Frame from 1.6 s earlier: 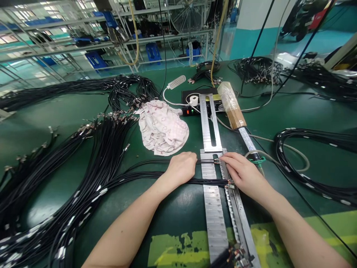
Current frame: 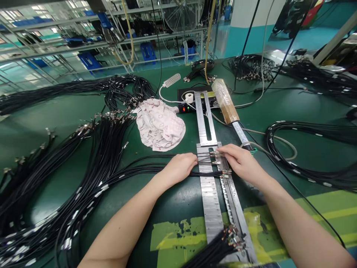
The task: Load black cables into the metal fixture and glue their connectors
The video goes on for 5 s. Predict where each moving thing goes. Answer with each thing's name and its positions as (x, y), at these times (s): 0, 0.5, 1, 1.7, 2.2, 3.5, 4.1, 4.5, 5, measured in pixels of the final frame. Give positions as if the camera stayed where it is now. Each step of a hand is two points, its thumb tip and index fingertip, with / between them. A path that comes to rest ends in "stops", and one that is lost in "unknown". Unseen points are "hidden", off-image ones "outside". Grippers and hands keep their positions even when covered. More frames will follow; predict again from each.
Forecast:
left hand: (196, 162)/(195, 167) (193, 162)/(193, 165) (191, 159)/(189, 165) (193, 162)/(191, 166) (196, 160)/(193, 166) (191, 158)/(190, 163) (191, 157)/(191, 160) (190, 158)/(192, 161) (192, 160)/(199, 160)
right hand: (226, 153)/(215, 151) (226, 153)/(215, 150) (225, 154)/(215, 152) (226, 157)/(215, 154) (228, 161)/(215, 163) (228, 156)/(213, 152) (230, 156)/(214, 150) (231, 158)/(215, 153) (226, 162)/(210, 159)

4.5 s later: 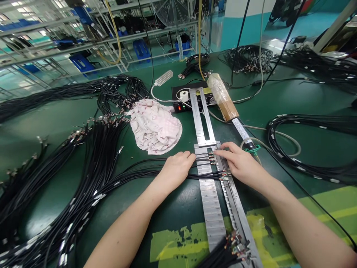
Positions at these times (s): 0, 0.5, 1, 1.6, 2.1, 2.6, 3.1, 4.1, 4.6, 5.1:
black cable with metal connector: hidden hidden hidden (202, 186) (199, 165) stops
black cable with metal connector: hidden hidden hidden hidden hidden hidden hidden (202, 179) (200, 169) (201, 169)
left hand: (187, 160)/(190, 163) (190, 162)/(197, 162) (185, 167)/(198, 160) (197, 191)/(193, 189) (186, 167)/(187, 172) (184, 165)/(184, 171) (183, 170)/(200, 169) (195, 179)/(195, 183) (184, 174)/(188, 178) (187, 169)/(190, 171)
right hand: (231, 158)/(214, 153) (226, 163)/(209, 160) (225, 164)/(209, 161) (224, 164)/(209, 162) (230, 162)/(218, 159) (230, 165)/(216, 161) (228, 170)/(209, 168) (229, 163)/(215, 158) (230, 164)/(216, 159) (230, 168)/(214, 168)

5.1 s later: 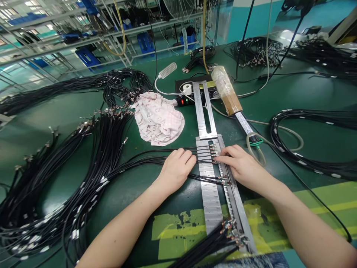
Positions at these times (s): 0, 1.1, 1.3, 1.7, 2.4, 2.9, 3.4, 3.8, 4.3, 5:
black cable with metal connector: hidden hidden hidden (201, 178) (202, 164) stops
black cable with metal connector: hidden hidden hidden hidden hidden hidden hidden hidden (204, 179) (203, 171)
left hand: (188, 160)/(191, 162) (190, 168)/(199, 164) (190, 169)/(199, 164) (194, 177)/(192, 178) (190, 167)/(193, 170) (189, 165)/(192, 168) (192, 166)/(194, 170) (192, 169)/(201, 167) (195, 175)/(197, 175) (196, 168)/(193, 174)
right hand: (230, 160)/(214, 160) (224, 167)/(210, 163) (223, 166)/(210, 164) (229, 156)/(214, 153) (228, 158)/(214, 155) (227, 160)/(215, 158) (229, 161)/(214, 161) (227, 169)/(212, 167) (228, 165)/(212, 165) (230, 161)/(217, 157)

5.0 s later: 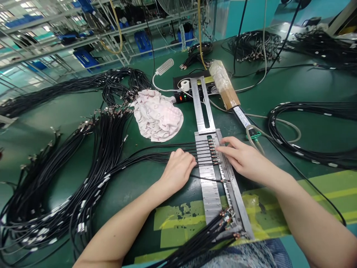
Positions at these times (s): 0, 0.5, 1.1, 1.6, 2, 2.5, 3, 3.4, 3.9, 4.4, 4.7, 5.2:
black cable with metal connector: (203, 179) (203, 179) (203, 179) (203, 179) (203, 179) (203, 179) (203, 179) (208, 181) (202, 168) (204, 168) stops
left hand: (195, 162)/(192, 168) (195, 160)/(191, 166) (196, 161)/(192, 167) (196, 160)/(192, 168) (196, 160)/(193, 167) (195, 165)/(200, 164) (193, 168)/(200, 166) (197, 175)/(195, 180) (188, 167)/(189, 174) (191, 171)/(192, 177) (194, 172)/(195, 173) (199, 176)/(198, 176)
right hand: (228, 154)/(216, 150) (232, 153)/(217, 149) (231, 157)/(215, 155) (230, 162)/(215, 163) (230, 163)/(219, 165) (225, 160)/(217, 164) (219, 166)/(211, 167) (226, 153)/(212, 152) (230, 153)/(215, 153) (226, 163)/(212, 165) (226, 168)/(211, 170) (224, 167)/(210, 171)

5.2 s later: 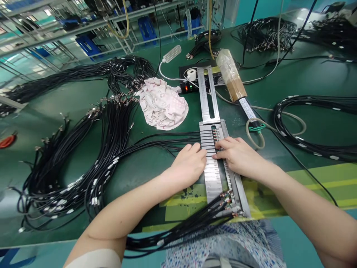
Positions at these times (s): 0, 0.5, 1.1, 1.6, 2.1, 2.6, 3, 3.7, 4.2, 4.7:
bundle of black cables: (187, 227) (202, 216) (202, 183) (195, 185) stops
black cable with metal connector: hidden hidden hidden (207, 170) (205, 164) (203, 158) (205, 161) (206, 160) (212, 159) (209, 160)
left hand: (203, 162)/(201, 163) (189, 226)/(196, 214) (201, 187)/(194, 181) (201, 175)/(199, 180) (199, 164)/(198, 168) (194, 160)/(194, 161) (197, 162)/(196, 164) (198, 160)/(196, 165) (198, 164)/(204, 160) (195, 168)/(205, 161)
right hand: (227, 155)/(213, 159) (233, 153)/(220, 153) (237, 154)/(225, 155) (237, 154)/(224, 154) (237, 160)/(226, 165) (235, 159)/(222, 156) (236, 157)/(224, 155) (239, 158)/(224, 158) (230, 162)/(215, 162) (230, 160)/(215, 163)

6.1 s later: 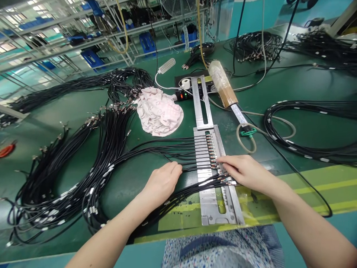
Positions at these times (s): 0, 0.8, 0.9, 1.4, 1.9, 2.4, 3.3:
black cable with metal connector: (191, 170) (192, 169) (192, 170) (200, 168) (204, 164) (203, 164) (201, 170)
left hand: (180, 171)/(179, 175) (181, 175)/(183, 174) (182, 176)/(186, 173) (183, 175)/(197, 169) (189, 176)/(199, 167) (189, 175)/(198, 169) (185, 174)/(183, 179)
right hand: (225, 163)/(215, 162) (219, 168)/(210, 166) (215, 173)/(207, 169) (210, 174)/(211, 172) (218, 171)/(209, 168) (221, 161)/(215, 160) (223, 167)/(219, 170)

